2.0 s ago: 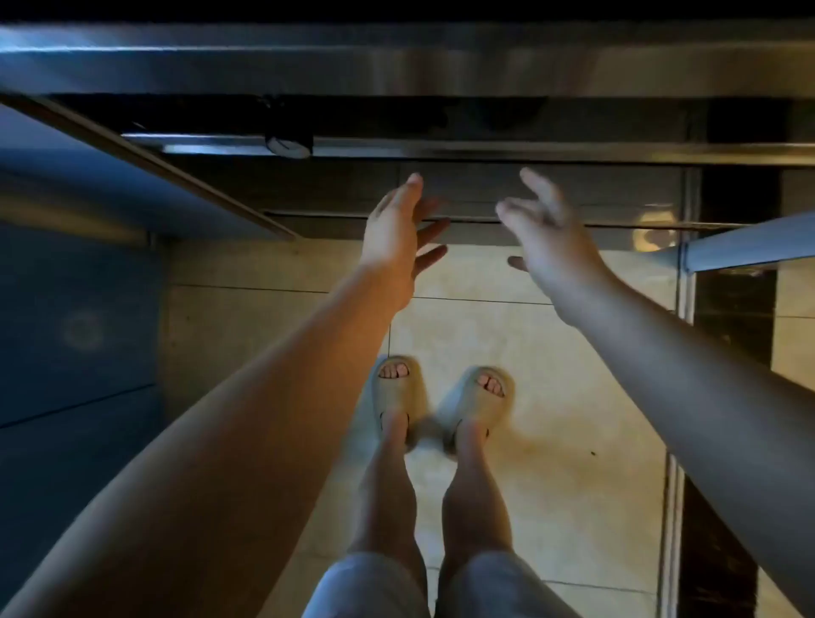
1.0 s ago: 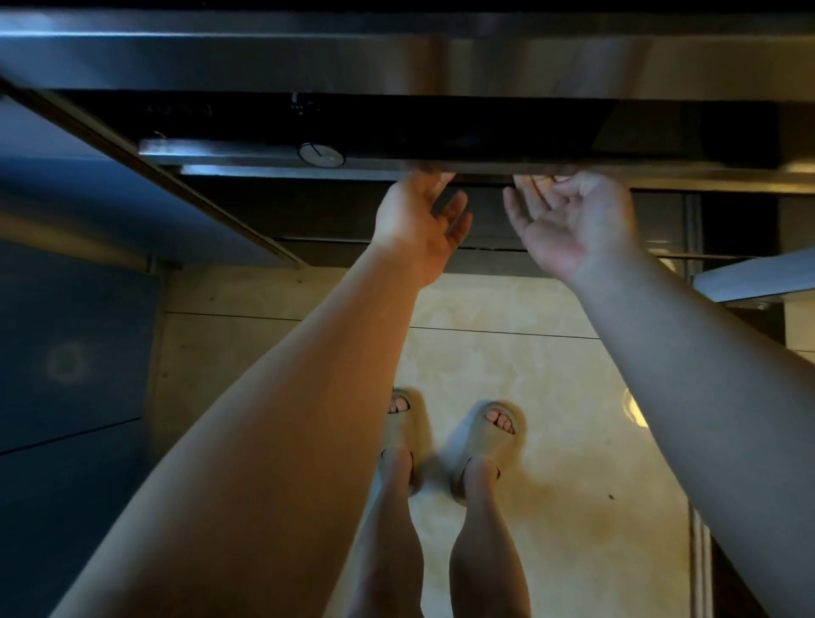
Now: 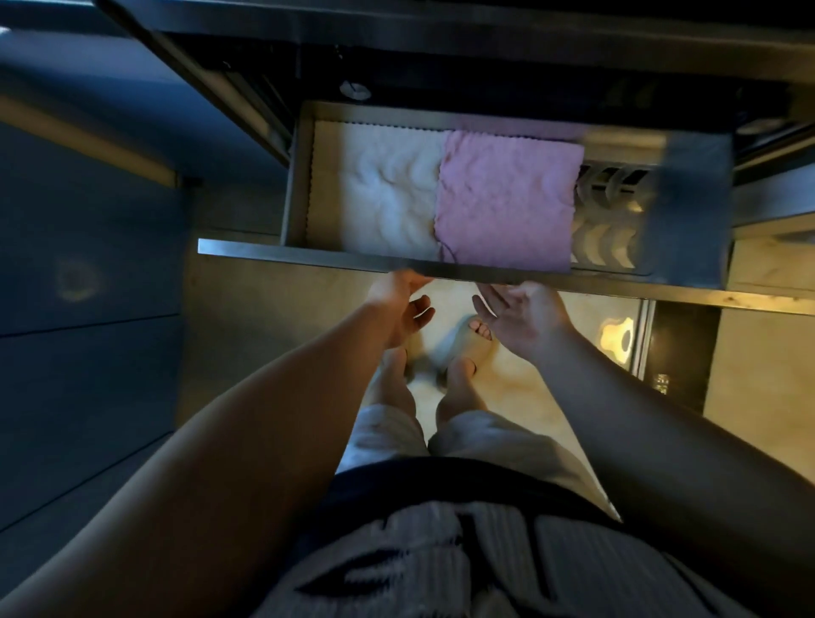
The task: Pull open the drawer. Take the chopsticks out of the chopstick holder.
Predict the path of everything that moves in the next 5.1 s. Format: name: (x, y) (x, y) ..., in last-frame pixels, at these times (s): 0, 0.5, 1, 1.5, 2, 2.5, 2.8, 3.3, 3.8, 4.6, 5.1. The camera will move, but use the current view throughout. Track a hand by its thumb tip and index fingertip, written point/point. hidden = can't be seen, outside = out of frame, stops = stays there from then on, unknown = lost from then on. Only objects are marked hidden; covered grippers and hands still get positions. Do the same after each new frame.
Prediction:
stainless steel drawer: (509, 214) (359, 275) stops
left hand: (419, 281)/(432, 280) (403, 310)/(409, 317) (329, 357)/(306, 333) (116, 587)/(27, 586) outside outside outside outside outside outside outside
right hand: (500, 296)/(492, 272) (503, 303)/(489, 302) (406, 339)/(375, 294) (125, 557)/(13, 518) outside outside outside outside outside outside outside

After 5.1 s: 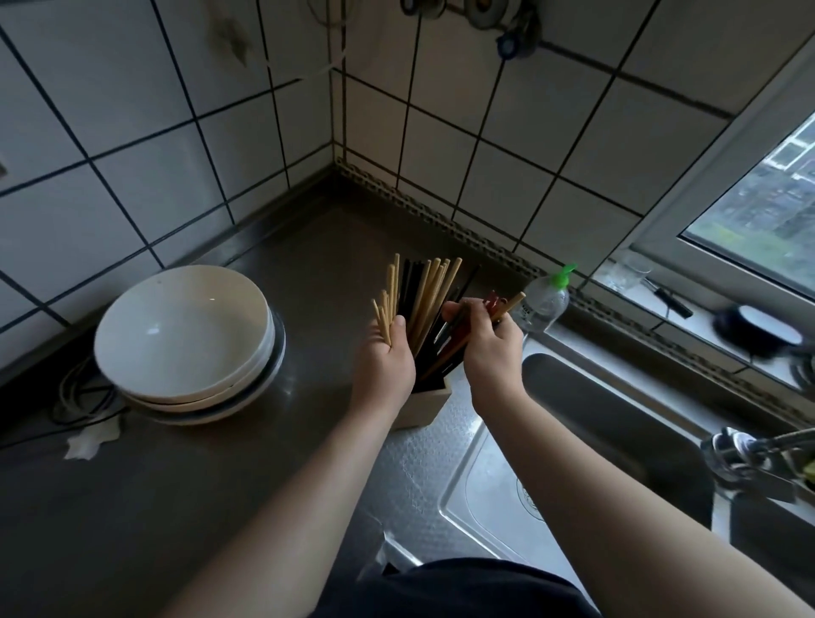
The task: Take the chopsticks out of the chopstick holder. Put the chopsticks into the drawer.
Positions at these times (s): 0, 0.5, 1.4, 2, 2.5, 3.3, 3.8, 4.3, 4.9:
bunch of light wooden chopsticks: (385, 329) (380, 308) outside hidden hidden hidden outside outside hidden
bunch of red and dark chopsticks: (469, 334) (508, 324) outside hidden hidden hidden hidden outside hidden
left hand: (398, 316)/(406, 325) (394, 298)/(394, 269) outside unknown
right hand: (482, 300)/(459, 305) (546, 277)/(521, 275) outside unknown

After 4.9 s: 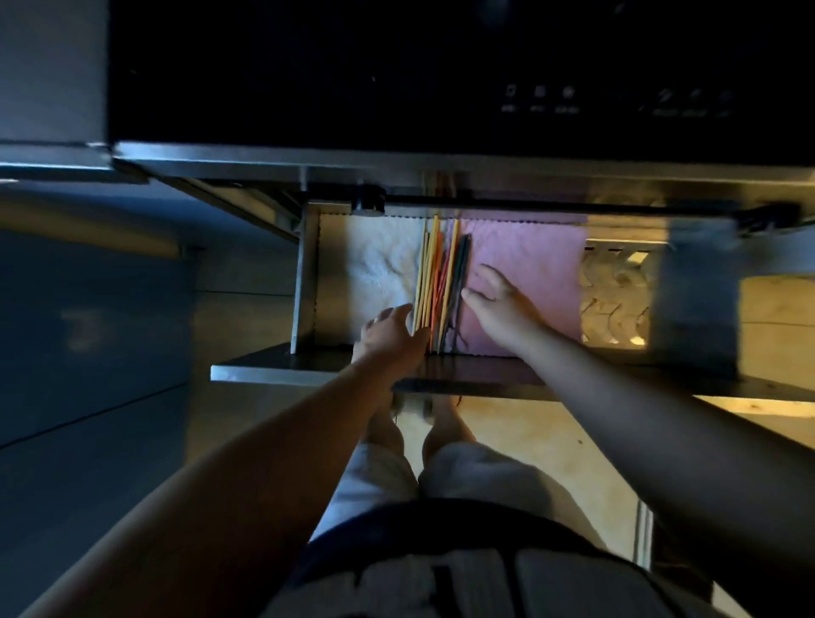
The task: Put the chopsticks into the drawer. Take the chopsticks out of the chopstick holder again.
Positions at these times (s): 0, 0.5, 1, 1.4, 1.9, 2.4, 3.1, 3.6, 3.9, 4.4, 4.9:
left hand: (427, 324)/(408, 300) (373, 361)/(338, 306) outside outside outside outside outside outside outside outside outside
right hand: (464, 284)/(479, 260) (436, 349)/(435, 259) outside outside outside outside outside outside outside outside outside

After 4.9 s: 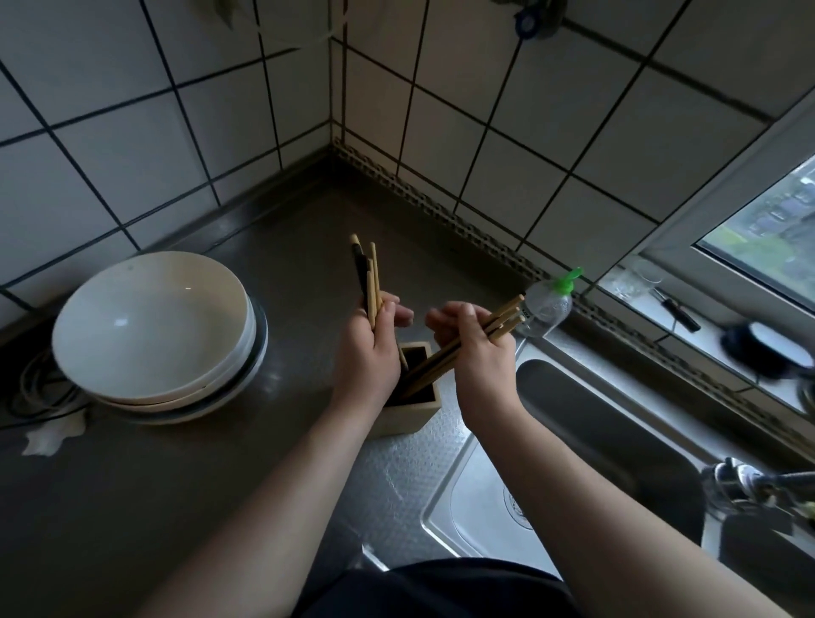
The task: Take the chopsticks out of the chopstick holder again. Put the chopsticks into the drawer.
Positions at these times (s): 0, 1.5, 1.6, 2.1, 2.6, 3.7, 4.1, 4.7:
bunch of wooden and black chopsticks: (376, 312) outside hidden hidden hidden hidden outside outside
bunch of wooden and black chopsticks: (465, 347) hidden hidden hidden hidden hidden outside outside
left hand: (387, 303)/(400, 306) outside unknown

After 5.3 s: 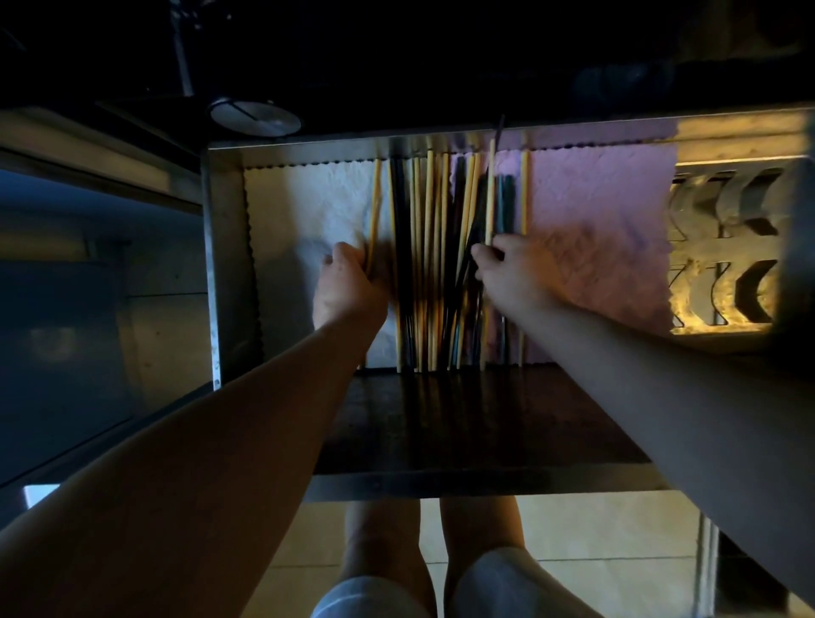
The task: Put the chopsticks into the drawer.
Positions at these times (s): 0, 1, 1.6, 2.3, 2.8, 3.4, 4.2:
bunch of wooden and black chopsticks: (374, 261) (389, 257) (391, 256) (385, 260) (390, 257) (417, 254) (340, 269)
bunch of wooden and black chopsticks: (489, 255) (503, 259) (527, 259) (544, 255) (516, 260) (504, 261) (431, 261)
left hand: (381, 256)/(363, 263) (396, 264)/(397, 268) (405, 271)/(401, 263) (389, 263)/(393, 274) (404, 257)/(410, 262) (428, 256)/(419, 263) (344, 258)/(359, 267)
right hand: (472, 242)/(482, 269) (462, 222)/(475, 243) (496, 230)/(516, 257) (545, 228)/(546, 236) (489, 233)/(479, 252) (474, 242)/(458, 254) (404, 254)/(421, 256)

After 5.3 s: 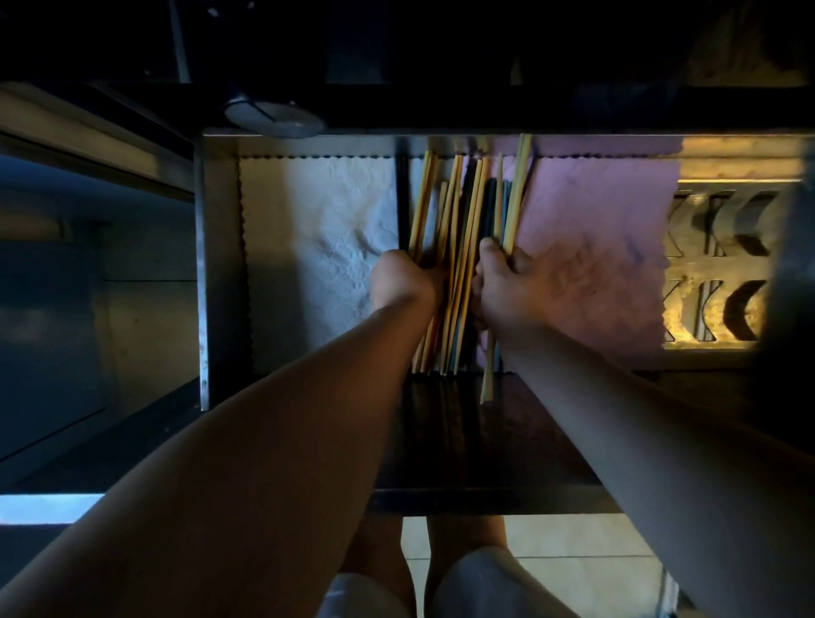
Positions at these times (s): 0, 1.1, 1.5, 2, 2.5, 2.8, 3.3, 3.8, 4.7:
bunch of wooden and black chopsticks: (416, 261) (355, 275) (357, 273) (380, 264) (440, 270) (445, 267) (447, 266) (442, 268) (403, 278)
bunch of wooden and black chopsticks: (506, 265) (450, 267) (449, 269) (484, 262) (559, 276) (574, 279) (574, 280) (568, 275) (507, 273)
left hand: (439, 261)/(418, 267) (376, 266)/(375, 287) (376, 266)/(379, 284) (396, 256)/(401, 274) (474, 270)/(451, 269) (475, 278)/(451, 270) (468, 278)/(449, 278) (461, 266)/(455, 274) (425, 285)/(438, 275)
right hand: (486, 240)/(476, 267) (425, 264)/(439, 269) (423, 268)/(444, 273) (462, 252)/(463, 277) (536, 236)/(522, 263) (555, 237)/(545, 263) (550, 242)/(541, 266) (541, 241)/(531, 264) (478, 242)/(479, 274)

